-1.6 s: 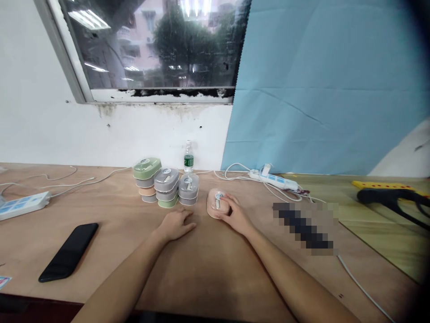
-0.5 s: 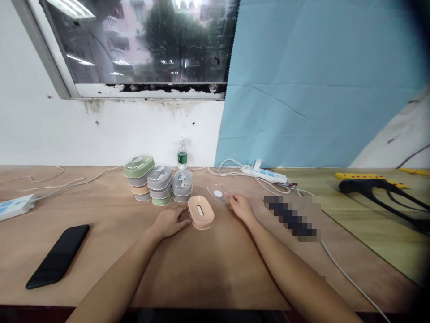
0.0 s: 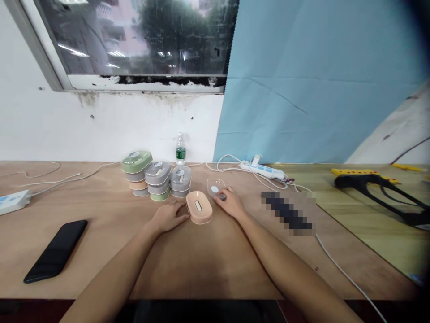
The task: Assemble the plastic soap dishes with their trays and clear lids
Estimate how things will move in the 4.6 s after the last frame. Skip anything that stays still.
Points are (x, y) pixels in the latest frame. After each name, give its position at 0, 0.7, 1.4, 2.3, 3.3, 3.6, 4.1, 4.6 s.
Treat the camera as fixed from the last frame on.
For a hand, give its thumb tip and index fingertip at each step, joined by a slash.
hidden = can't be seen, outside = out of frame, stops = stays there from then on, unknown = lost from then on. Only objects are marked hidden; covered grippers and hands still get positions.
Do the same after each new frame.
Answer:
peach soap dish: (199, 207) (199, 207) (195, 211) (193, 203) (203, 193) (206, 192) (234, 172) (241, 181)
left hand: (188, 216)/(188, 204) (188, 216)/(188, 201) (188, 219)/(184, 194) (197, 227)/(177, 186) (194, 230)/(182, 187) (196, 236)/(185, 189) stops
right hand: (215, 197)/(218, 195) (201, 225)/(198, 199) (204, 215)/(199, 211) (199, 222)/(199, 222) (220, 194)/(215, 188) (226, 192)/(219, 187) (240, 182)/(241, 183) (241, 183)/(241, 185)

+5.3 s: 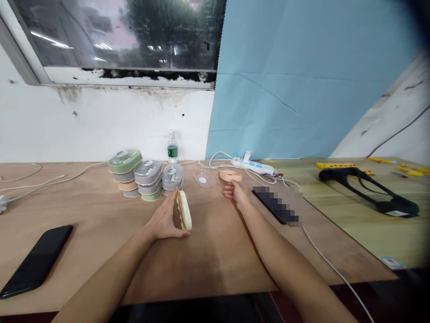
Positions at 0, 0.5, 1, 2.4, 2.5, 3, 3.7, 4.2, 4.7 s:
peach soap dish: (230, 176) (228, 179) (227, 177) (217, 176) stops
cream soap tray: (184, 211) (185, 210) (184, 210) (183, 208) (183, 207) (194, 197) (237, 175) (231, 175) (231, 179)
left hand: (187, 234)/(176, 188) (187, 234)/(176, 187) (187, 234)/(177, 188) (187, 230)/(175, 187) (187, 229)/(174, 186) (185, 217)/(175, 187) (184, 219)/(182, 194) (184, 219)/(182, 194) (178, 208)/(176, 190)
right hand: (231, 180)/(229, 183) (230, 179)/(230, 187) (227, 184)/(228, 183) (207, 196)/(205, 187) (198, 208)/(194, 195) (198, 210)/(200, 198) (235, 180)/(239, 179) (238, 181)/(238, 175) (236, 181)/(236, 178)

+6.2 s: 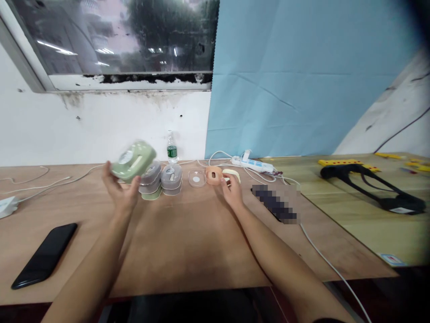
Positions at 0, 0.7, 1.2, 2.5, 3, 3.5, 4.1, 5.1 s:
green soap dish: (134, 162) (182, 207) (185, 209) (179, 203) (179, 201) (183, 192) (243, 164) (216, 173)
clear plastic lid: (130, 155) (187, 196) (198, 184) (195, 177) stops
left hand: (141, 178)/(110, 165) (178, 205)/(174, 189) (180, 209)/(176, 191) (180, 209)/(166, 185) (182, 209)/(164, 184) (182, 210)/(164, 185) (183, 216)/(169, 185) (184, 217)/(170, 186)
right hand: (222, 180)/(222, 175) (199, 200)/(193, 198) (209, 185)/(204, 188) (185, 224)/(178, 200) (186, 215)/(181, 204) (193, 201)/(192, 196) (245, 174)/(250, 171) (220, 180)/(223, 175)

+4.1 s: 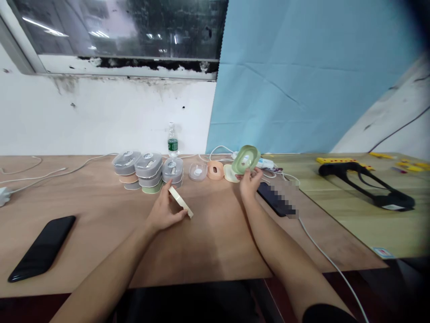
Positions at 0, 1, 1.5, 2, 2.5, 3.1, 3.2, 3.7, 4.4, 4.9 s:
green soap dish: (245, 160) (217, 167) stops
cream soap tray: (181, 201) (182, 202) (182, 203) (182, 203) (179, 199) (243, 165) (241, 169) (236, 171) stops
left hand: (185, 210)/(171, 179) (186, 211)/(172, 180) (186, 210)/(172, 179) (186, 210)/(172, 179) (180, 199)/(168, 180) (180, 200)/(179, 187) (176, 196)/(174, 183) (147, 179)/(130, 167) (144, 176)/(122, 164) (149, 176)/(138, 165)
right hand: (247, 169)/(252, 166) (221, 175)/(224, 170) (221, 176)/(223, 168) unknown

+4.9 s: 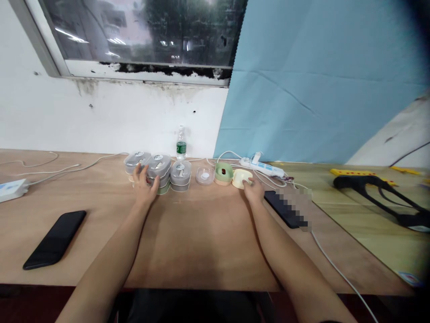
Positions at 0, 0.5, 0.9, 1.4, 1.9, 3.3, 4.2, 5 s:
grey soap dish: (159, 168) (159, 168) (160, 171) (161, 171) (164, 173) (194, 194) stops
clear plastic lid: (159, 162) (159, 163) (160, 164) (161, 165) (164, 166) (200, 180) (201, 171) (199, 170)
left hand: (158, 177)/(148, 165) (163, 179)/(152, 163) (166, 182)/(158, 169) (164, 183)/(158, 170) (164, 185)/(154, 171) (184, 199)/(181, 178) (185, 203)/(184, 191) (186, 203)/(186, 193)
right hand: (244, 180)/(248, 178) (244, 181)/(247, 179) (244, 181)/(247, 179) (246, 183)/(247, 179) (248, 184)/(251, 176) (211, 188)/(209, 189) (204, 185)/(204, 183) (200, 167)/(200, 169)

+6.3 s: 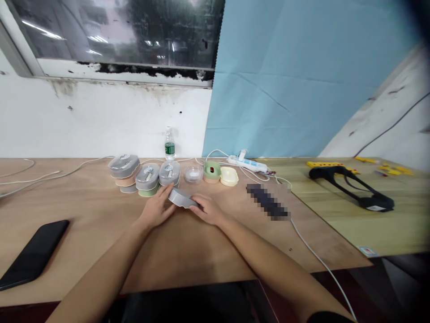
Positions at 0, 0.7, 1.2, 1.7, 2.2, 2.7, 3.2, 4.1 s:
grey soap dish: (182, 199) (178, 202) (179, 197) (182, 200) (189, 184) (222, 165) (214, 168) (212, 167)
cream soap tray: (186, 204) (181, 207) (178, 209) (177, 210) (180, 206) stops
left hand: (174, 204)/(174, 184) (179, 214)/(172, 183) stops
right hand: (190, 206)/(188, 203) (187, 211)/(185, 206) (190, 202)/(188, 202) (190, 212)/(188, 195) (201, 190)/(199, 187) (221, 175)/(223, 172) (219, 176)/(226, 170) (215, 180)/(220, 171)

